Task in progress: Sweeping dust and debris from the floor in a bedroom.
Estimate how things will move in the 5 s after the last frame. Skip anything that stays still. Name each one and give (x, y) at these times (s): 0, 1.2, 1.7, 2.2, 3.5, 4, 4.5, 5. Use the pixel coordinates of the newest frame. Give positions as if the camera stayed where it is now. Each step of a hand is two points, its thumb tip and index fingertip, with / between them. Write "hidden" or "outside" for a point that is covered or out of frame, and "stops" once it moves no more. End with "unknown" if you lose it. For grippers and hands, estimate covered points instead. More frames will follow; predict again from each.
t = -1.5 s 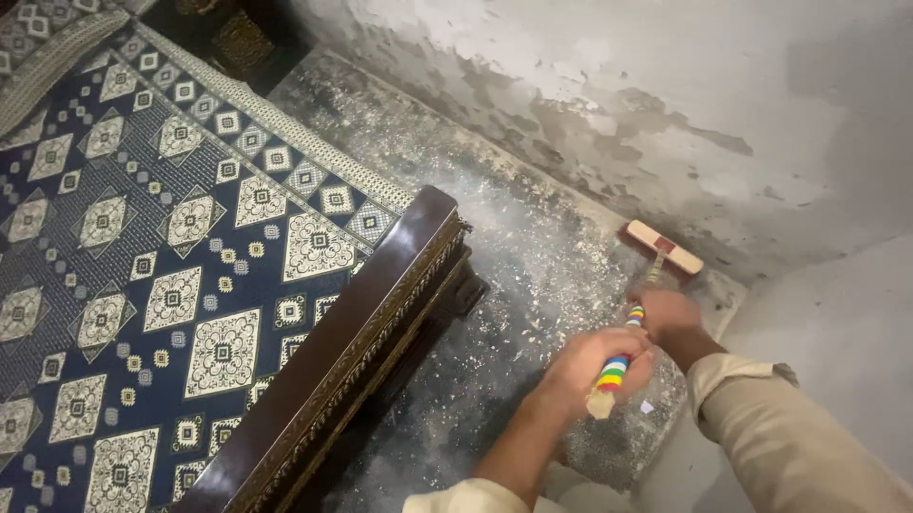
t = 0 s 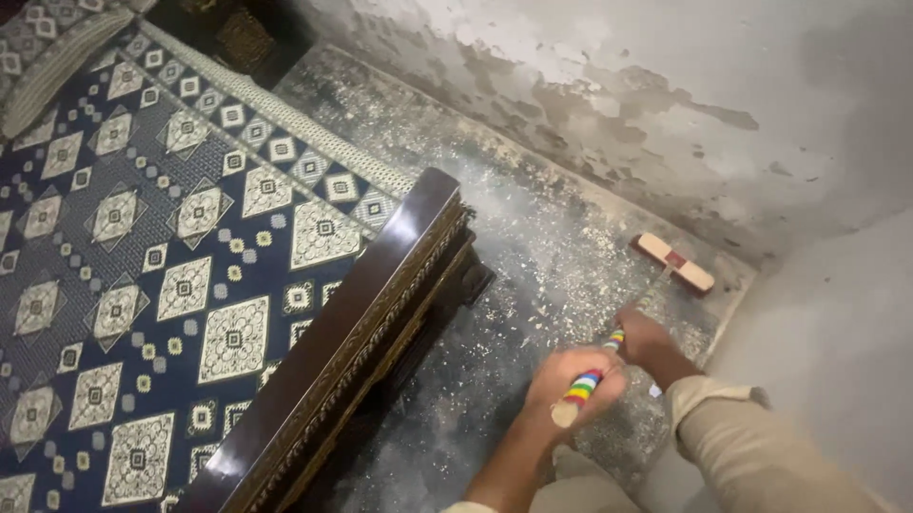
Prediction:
broom with multicolored striped handle: (638, 308) outside outside (395, 454) outside outside outside outside
left hand: (623, 382)/(613, 381) outside outside outside outside outside outside outside
right hand: (613, 345)/(617, 325) outside (426, 482)/(437, 467) (419, 443)/(427, 432) outside outside outside (475, 482)/(488, 466)

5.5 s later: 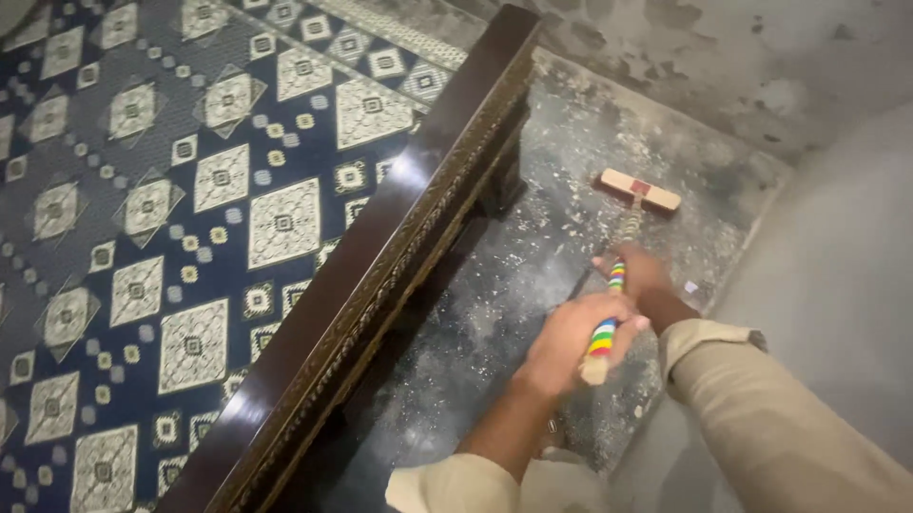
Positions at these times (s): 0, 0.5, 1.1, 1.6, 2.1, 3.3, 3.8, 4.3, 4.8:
broom with multicolored striped handle: (622, 256) (603, 274) (556, 372) (567, 410) (718, 248) (897, 129) (854, 138) (818, 169) (776, 234)
left hand: (641, 332)/(631, 324) (607, 352)/(599, 350) (548, 472)/(535, 467) outside (795, 346)/(768, 345) outside outside (871, 200)/(858, 198) (845, 275)/(814, 277)
right hand: (594, 263)/(611, 250) (573, 296)/(591, 282) (539, 375)/(550, 361) (562, 390)/(569, 376) (688, 271)/(687, 260) (828, 180)/(818, 166) (789, 185)/(782, 174) (758, 218)/(753, 207) (715, 271)/(714, 260)

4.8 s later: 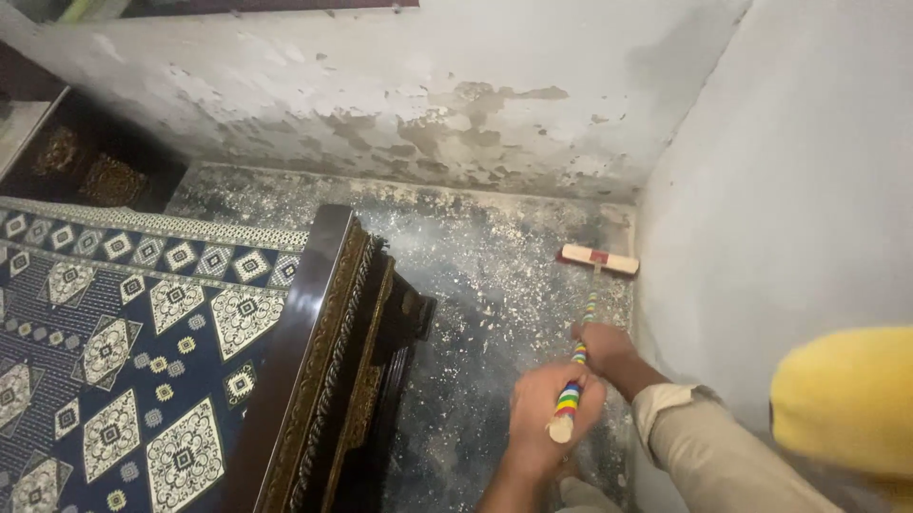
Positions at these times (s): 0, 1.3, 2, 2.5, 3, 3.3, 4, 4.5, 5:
broom with multicolored striped handle: (586, 325) outside outside outside outside outside outside outside outside
left hand: (600, 386)/(589, 389) outside outside outside outside outside outside outside outside
right hand: (580, 352)/(577, 341) outside outside outside outside outside (484, 491)/(483, 470) outside outside

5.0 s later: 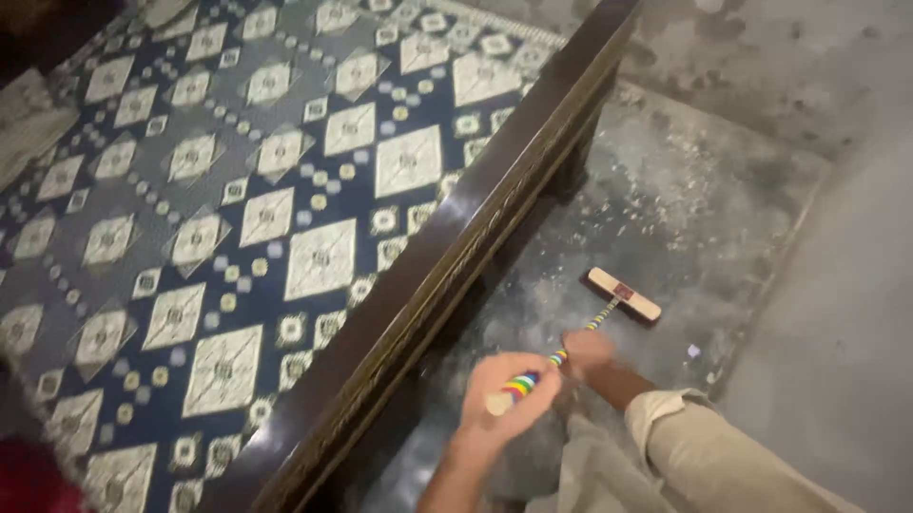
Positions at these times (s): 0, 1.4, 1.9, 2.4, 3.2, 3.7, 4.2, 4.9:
broom with multicolored striped handle: (582, 333) (542, 246) (521, 260) (474, 341) (383, 479) (362, 457) (338, 487) outside
left hand: (555, 380)/(551, 377) (524, 278)/(523, 281) (494, 290)/(493, 297) (419, 404)/(421, 412) outside outside outside outside
right hand: (562, 365)/(570, 350) (548, 274)/(547, 267) (526, 297)/(530, 289) (488, 363)/(488, 351) (405, 477)/(413, 458) (385, 466)/(396, 448) (360, 495)/(376, 476) outside/(391, 512)

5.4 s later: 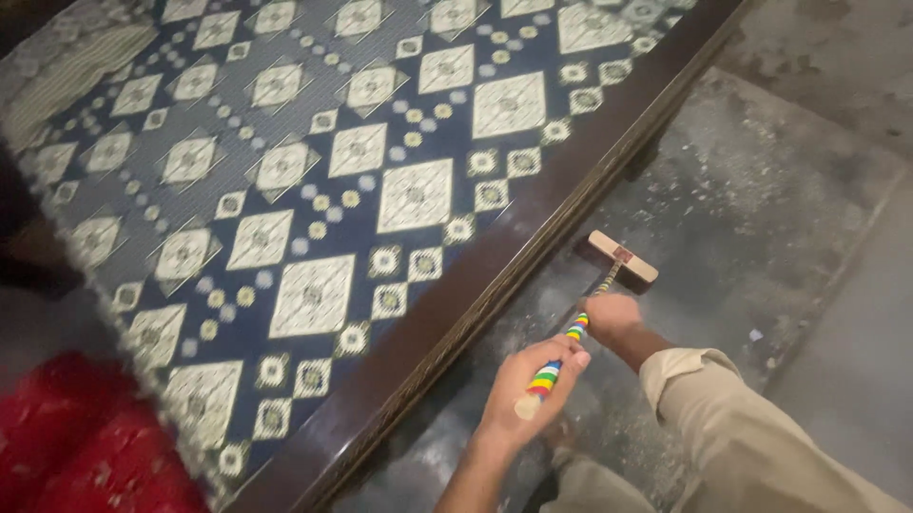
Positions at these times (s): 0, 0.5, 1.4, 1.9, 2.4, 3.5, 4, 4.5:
broom with multicolored striped handle: (593, 299) (650, 222) (655, 255) (608, 325) (553, 437) (712, 347) (810, 293) (871, 284)
left hand: (584, 363)/(576, 368) (653, 245)/(643, 246) (664, 298)/(654, 291) (603, 391)/(589, 385) outside (770, 474)/(733, 459) (872, 352)/(843, 349) outside/(909, 334)
right hand: (588, 323)/(586, 317) (637, 260)/(635, 255) (630, 301)/(630, 291) (588, 361)/(592, 351) (532, 455)/(542, 438) (673, 363)/(672, 353) (765, 323)/(760, 307) (816, 319)/(812, 300)

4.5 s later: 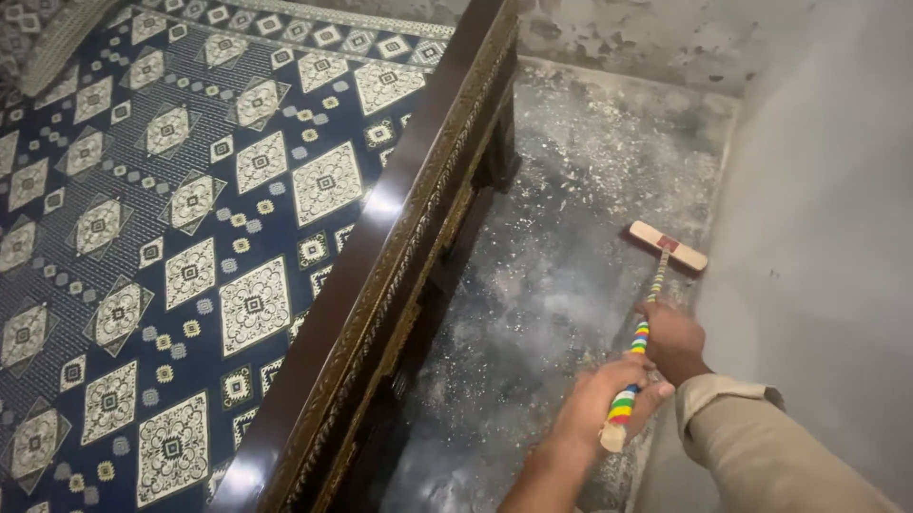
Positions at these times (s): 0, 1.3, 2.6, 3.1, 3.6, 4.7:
broom with multicolored striped handle: (649, 305) (591, 477) outside (641, 501) (632, 503) outside
left hand: (665, 391)/(647, 385) outside outside outside outside outside
right hand: (642, 328)/(636, 309) (579, 471)/(588, 446) outside/(596, 509) (634, 486)/(628, 457) (618, 481)/(619, 463) outside

